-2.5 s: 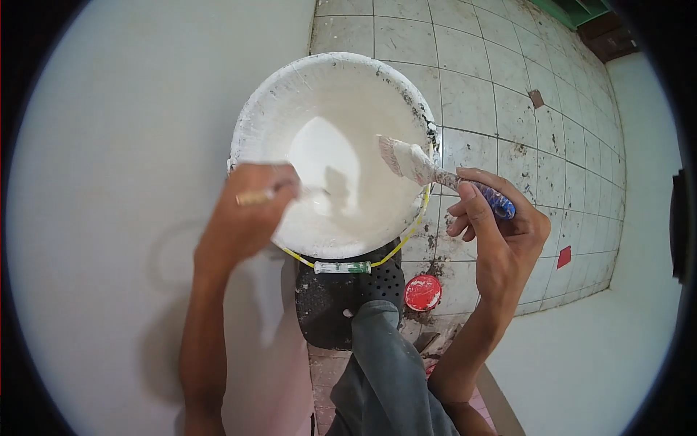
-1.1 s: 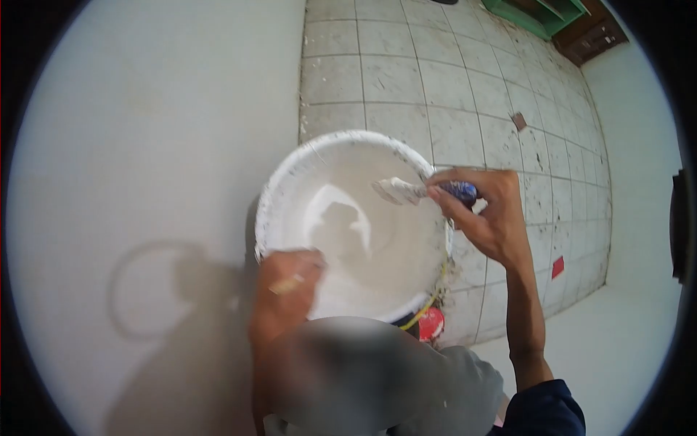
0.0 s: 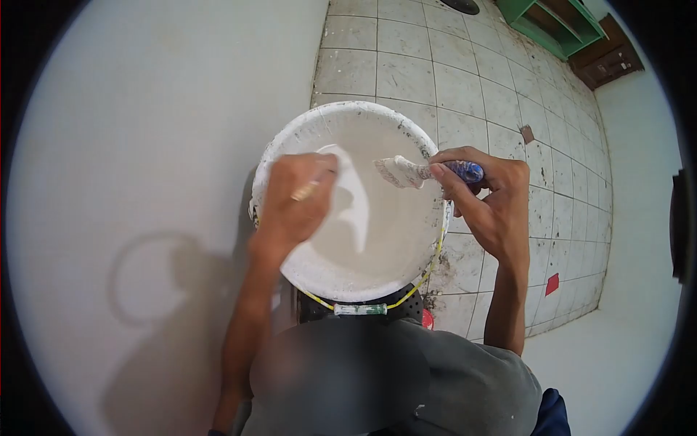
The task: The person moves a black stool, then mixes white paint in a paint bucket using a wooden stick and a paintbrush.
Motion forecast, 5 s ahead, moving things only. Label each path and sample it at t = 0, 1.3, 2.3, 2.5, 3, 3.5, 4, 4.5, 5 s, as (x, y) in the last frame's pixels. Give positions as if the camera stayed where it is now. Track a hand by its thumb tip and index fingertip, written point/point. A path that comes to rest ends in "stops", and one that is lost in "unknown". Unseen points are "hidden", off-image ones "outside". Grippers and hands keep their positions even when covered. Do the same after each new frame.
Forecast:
wooden stirring stick: (318, 181) (298, 224) (325, 232) (331, 191) (314, 181) (328, 226) (364, 238) (375, 176) (328, 143)
paintbrush with blue handle: (426, 171) (446, 170) (446, 168) (441, 165) (452, 167) (463, 164) (455, 165) stops
left hand: (330, 186)/(330, 187) (306, 222)/(303, 222) (340, 213)/(342, 213) (347, 161)/(358, 185) (325, 148)/(320, 188) (348, 195)/(331, 228) (382, 215)/(374, 235) (399, 154)/(383, 191) (336, 100)/(326, 147)
right hand: (442, 170)/(443, 166) (459, 168)/(458, 165) (461, 166)/(460, 161) (457, 164)/(456, 158) (464, 166)/(463, 163) (477, 165)/(475, 161) (472, 163)/(469, 161) stops

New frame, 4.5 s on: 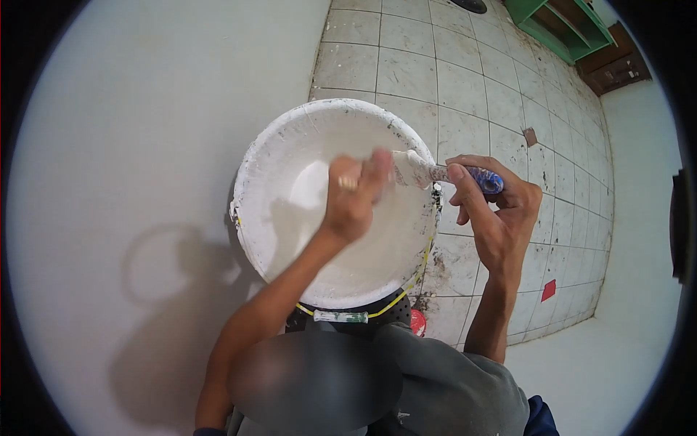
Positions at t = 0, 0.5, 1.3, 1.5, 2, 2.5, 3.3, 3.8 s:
wooden stirring stick: (353, 183) (304, 148) (356, 175) (345, 252) (345, 164) (271, 193) (274, 194) (343, 285)
left hand: (379, 161)/(363, 199) (311, 102)/(303, 152) (371, 140)/(369, 175) (358, 226)/(350, 253) (362, 128)/(353, 168) (259, 151)/(254, 193) (266, 161)/(281, 180) (373, 280)/(360, 292)
right hand: (459, 172)/(455, 167) (461, 172)/(458, 166) (461, 169)/(460, 165) (466, 166)/(465, 163) (462, 165)/(460, 160) (451, 163)/(450, 158) (444, 169)/(444, 164) (456, 168)/(455, 165)

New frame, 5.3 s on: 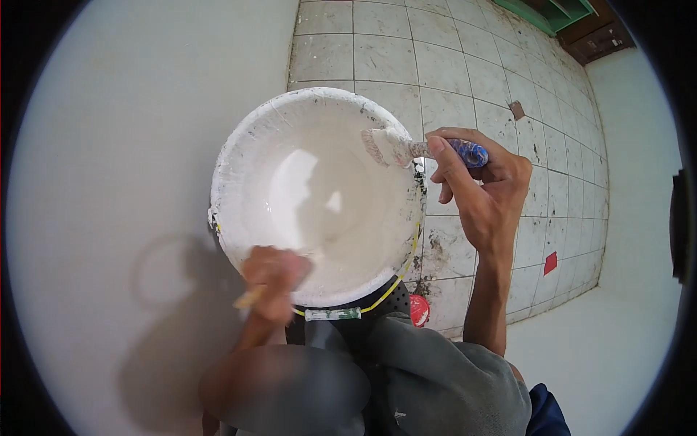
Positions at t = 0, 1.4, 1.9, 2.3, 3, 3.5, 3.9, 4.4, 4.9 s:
wooden stirring stick: (281, 275) (248, 256) (323, 231) (241, 152) (230, 161) (256, 254) (308, 131) (238, 155) (247, 235)
paintbrush with blue handle: (420, 149) (410, 143) (414, 145) (407, 145) (407, 146) (411, 149) (400, 145) (406, 147) (418, 148)
left hand: (287, 255)/(288, 273) (234, 233)/(247, 256) (351, 211)/(342, 242) (227, 101)/(226, 144) (200, 113)/(207, 151) (245, 229)/(245, 257) (311, 96)/(313, 136) (226, 110)/(239, 138) (233, 199)/(238, 239)
right hand: (438, 146)/(436, 141) (430, 138)/(430, 135) (433, 142)/(433, 138) (424, 140)/(423, 134) (425, 140)/(425, 137) (429, 144)/(430, 140) (420, 143)/(420, 139) (421, 144)/(422, 140) (439, 143)/(436, 138)

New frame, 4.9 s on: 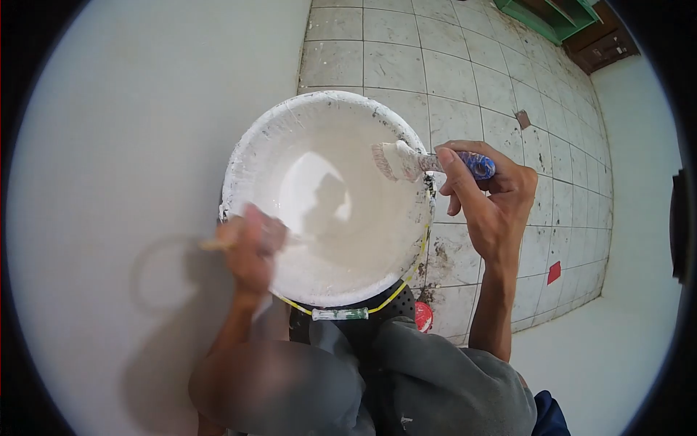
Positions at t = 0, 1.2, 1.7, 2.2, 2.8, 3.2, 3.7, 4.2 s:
wooden stirring stick: (261, 241) (342, 248) (329, 148) (274, 145) (226, 204) (224, 167) stops
paintbrush with blue handle: (429, 162) (446, 169) (441, 177) (441, 174) (438, 174) (413, 201) (364, 217) (349, 215)
left hand: (249, 206)/(253, 244) (356, 235)/(351, 249) (338, 123)/(329, 168) (283, 111)/(281, 153) (193, 157)/(199, 198) (198, 133)/(192, 121) (193, 240)/(186, 222) (204, 242)/(208, 230)
right hand: (449, 158)/(446, 153) (469, 160)/(464, 157) (468, 170)/(464, 162) (468, 168)/(463, 162) (466, 168)/(460, 161) (430, 195)/(430, 187) (368, 218)/(378, 208) (353, 215)/(362, 208)

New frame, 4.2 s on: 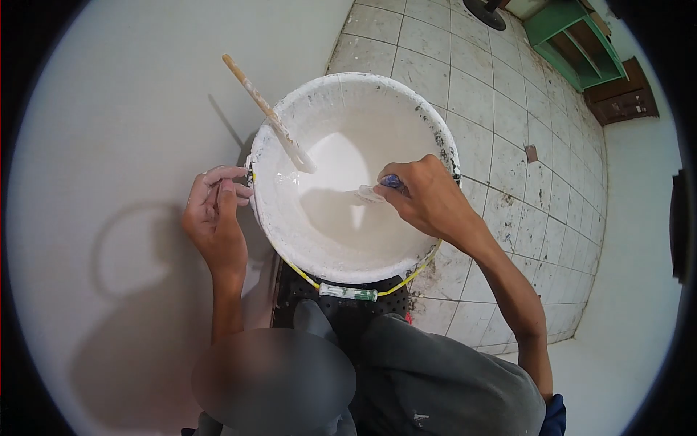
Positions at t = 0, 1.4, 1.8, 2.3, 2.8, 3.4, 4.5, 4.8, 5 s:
wooden stirring stick: (270, 114) (275, 109) (232, 91) (290, 123) (300, 121) (280, 131) (258, 132) stops
paintbrush with blue handle: (381, 190) (459, 178) (461, 176) (464, 179) (459, 173) (456, 177) (456, 159) (626, 107) hidden
left hand: (228, 182)/(235, 172) (271, 84)/(265, 87) (194, 62)/(199, 61) (283, 102)/(280, 108) (300, 109)/(296, 115) (276, 121)/(270, 117) (261, 153)/(268, 140) (625, 255)/(613, 96) unknown
right hand: (387, 189)/(395, 186) (505, 175)/(491, 176) (505, 174)/(491, 175) (510, 176)/(493, 176) (501, 169)/(485, 170) (503, 176)/(486, 177) (513, 172)/(492, 172) unknown

